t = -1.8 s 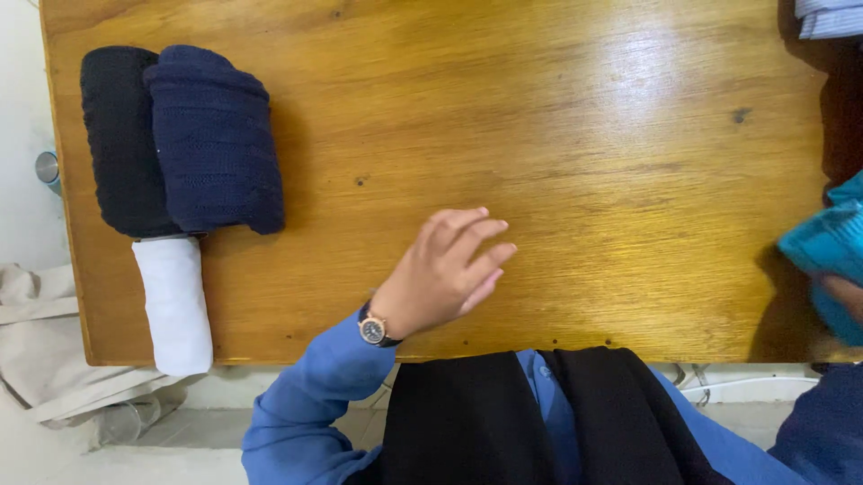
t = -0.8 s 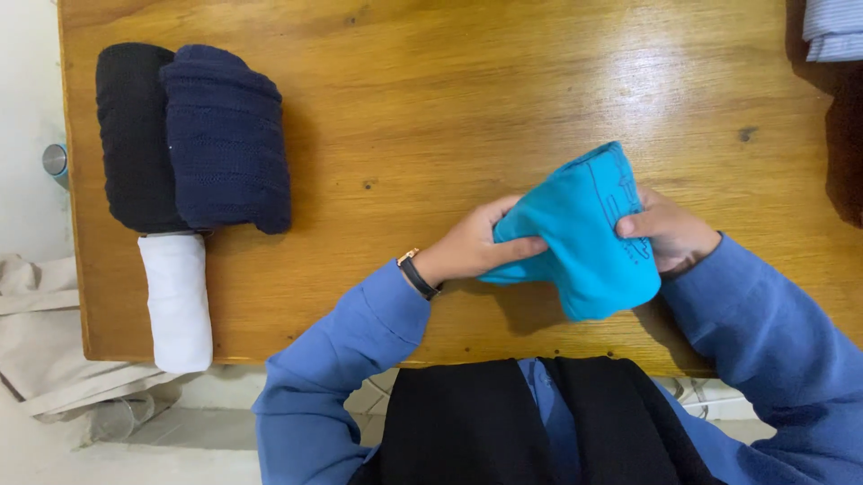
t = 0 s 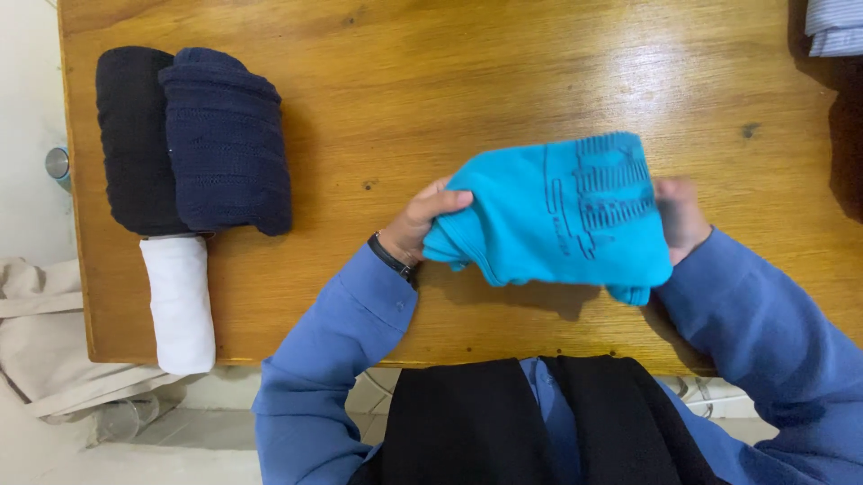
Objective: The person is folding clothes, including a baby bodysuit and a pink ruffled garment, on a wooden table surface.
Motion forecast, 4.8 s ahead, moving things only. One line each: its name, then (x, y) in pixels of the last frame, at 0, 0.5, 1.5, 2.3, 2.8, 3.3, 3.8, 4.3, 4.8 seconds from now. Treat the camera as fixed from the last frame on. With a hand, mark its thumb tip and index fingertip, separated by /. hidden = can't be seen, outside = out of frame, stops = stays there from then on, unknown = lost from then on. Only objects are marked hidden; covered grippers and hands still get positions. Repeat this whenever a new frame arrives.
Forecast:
turquoise baby bodysuit: (553, 216) (534, 174) (599, 159) (591, 215) (612, 220) (573, 85) (557, 151) (551, 154) (548, 151)
left hand: (467, 196)/(504, 185) (398, 137)/(443, 128) (359, 165)/(350, 143) (461, 292)/(461, 272) (384, 232)/(390, 216) (396, 168)/(404, 158) (465, 267)/(456, 237) (462, 209)/(432, 140) (450, 201)/(403, 133)
right hand: (657, 185)/(579, 191) (647, 165)/(598, 141) (797, 94)/(800, 88) (722, 261)/(777, 193) unknown

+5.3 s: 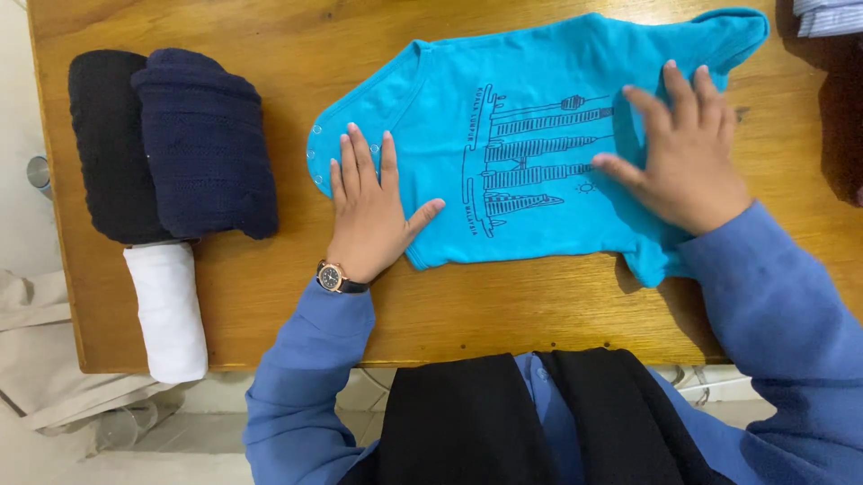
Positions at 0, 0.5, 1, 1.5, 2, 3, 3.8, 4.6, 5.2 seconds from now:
turquoise baby bodysuit: (535, 143) (535, 143) (533, 148) (532, 139) (534, 142) (534, 142) (534, 139) (534, 139) (549, 194)
left hand: (439, 205)/(379, 133) (469, 199)/(440, 121) (466, 204)/(437, 124) (466, 206)/(437, 126) (467, 206)/(438, 125) (465, 209)/(438, 133) (439, 269)/(432, 253) (419, 244)/(417, 235) (423, 244)/(418, 231)
right hand: (597, 164)/(634, 91) (651, 58)/(655, 7) (628, 78)/(633, 27) (684, 61)/(691, 13) (634, 51)/(660, 3) (616, 236)/(647, 139) (654, 301)/(660, 266) (662, 262)/(676, 242) (737, 229)/(733, 206)

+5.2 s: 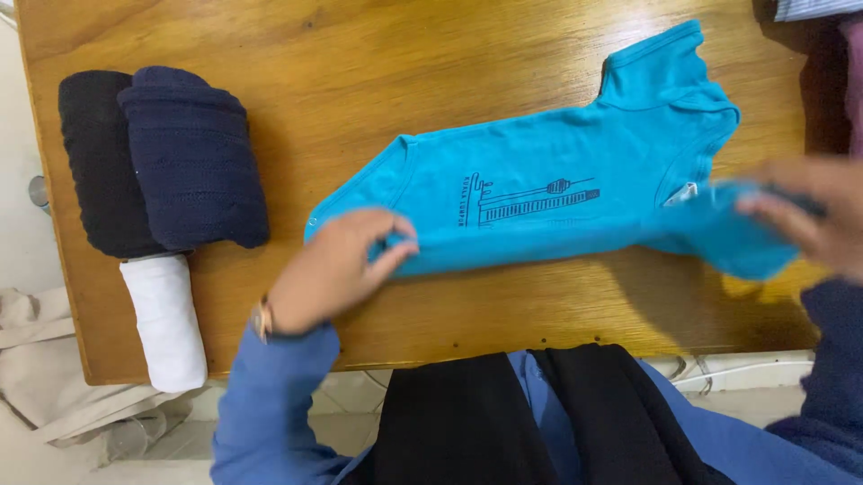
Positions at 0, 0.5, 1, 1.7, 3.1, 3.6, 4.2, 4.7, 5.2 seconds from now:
turquoise baby bodysuit: (539, 195) (541, 162) (536, 165) (535, 163) (505, 119) (511, 117) (519, 113) (523, 117) (523, 120)
left hand: (415, 253)/(409, 240) (402, 140)/(403, 129) (412, 158)/(407, 139) (413, 164)/(405, 145) unknown
right hand: (734, 219)/(729, 197) (667, 58)/(662, 33) (635, 70)/(638, 37) (673, 95)/(700, 55) (548, 205)/(537, 152) (555, 219)/(551, 158) (551, 225)/(558, 170) (547, 221)/(567, 195) (556, 215)/(569, 200)

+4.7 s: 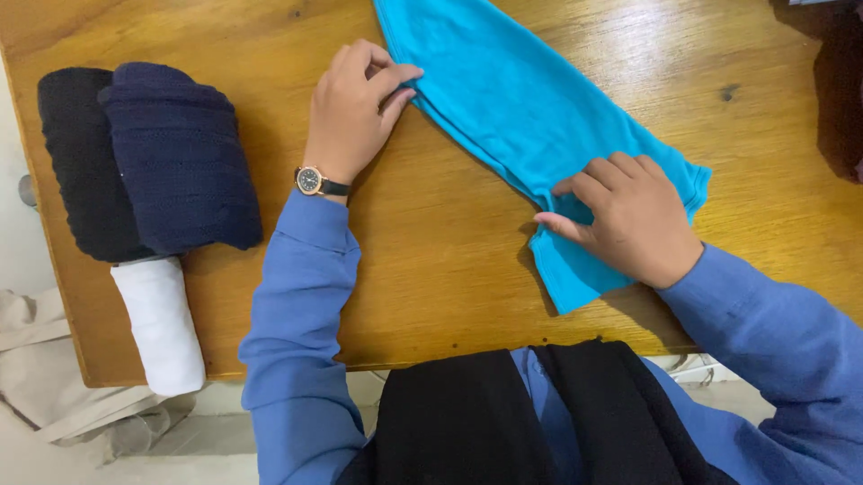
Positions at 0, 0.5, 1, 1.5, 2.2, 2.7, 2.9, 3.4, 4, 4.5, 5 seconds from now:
left hand: (413, 94)/(414, 79) (399, 92)/(402, 90) (471, 75)/(466, 26) (495, 84)/(473, 4) (566, 237)/(601, 214) (567, 235)/(596, 223) (566, 254)/(562, 220) (594, 210)/(573, 197) (599, 203)/(585, 174) (585, 251)/(620, 216) (576, 246)/(591, 232)
right hand: (545, 224)/(566, 196) (554, 217)/(568, 201) (543, 229)/(552, 178) (543, 246)/(546, 168) (582, 321)/(568, 280) (619, 292)/(605, 262) (650, 246)/(649, 217) (661, 212)/(693, 176) (654, 221)/(692, 186) (652, 221)/(693, 187) (653, 231)/(688, 200)

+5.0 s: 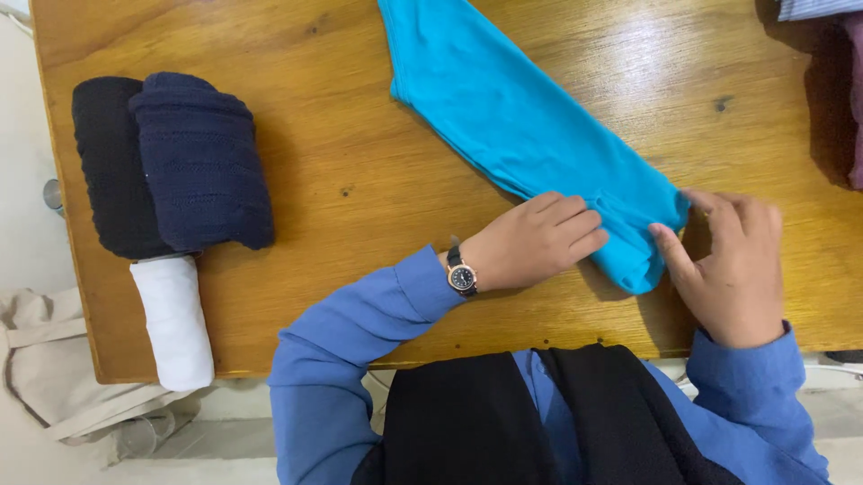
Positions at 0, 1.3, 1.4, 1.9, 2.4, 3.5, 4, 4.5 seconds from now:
turquoise baby bodysuit: (523, 128) (491, 149) (491, 150) (486, 140) (477, 131) stops
left hand: (581, 249)/(595, 235) (507, 305)/(532, 269) (511, 309)/(532, 267) (520, 242)/(501, 178) (492, 201)/(453, 148) (483, 194)/(455, 154) (472, 219)/(473, 190) (510, 238)/(503, 201)
right hand: (657, 234)/(691, 204) (584, 310)/(550, 278) (579, 310)/(548, 274) (576, 256)/(553, 166) (542, 177)/(544, 133) (558, 179)/(552, 169) (566, 216)/(547, 174) (571, 216)/(550, 177)

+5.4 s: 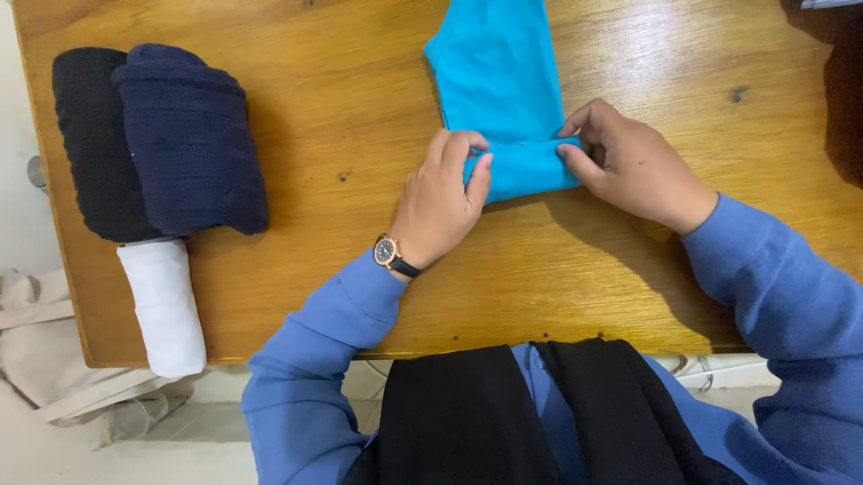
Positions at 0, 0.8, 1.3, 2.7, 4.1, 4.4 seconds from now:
turquoise baby bodysuit: (506, 108) (508, 103) (507, 125) (510, 155) (509, 121) (518, 108)
left hand: (487, 160)/(481, 144) (490, 193)/(507, 141) (498, 184)/(478, 145) (490, 207)/(474, 155) (506, 163)/(489, 87) (520, 145)/(515, 78)
right hand: (561, 154)/(570, 131) (554, 193)/(557, 146) (559, 165)/(565, 126) (554, 188)/(537, 152) (544, 153)/(551, 94) (551, 122)/(557, 81)

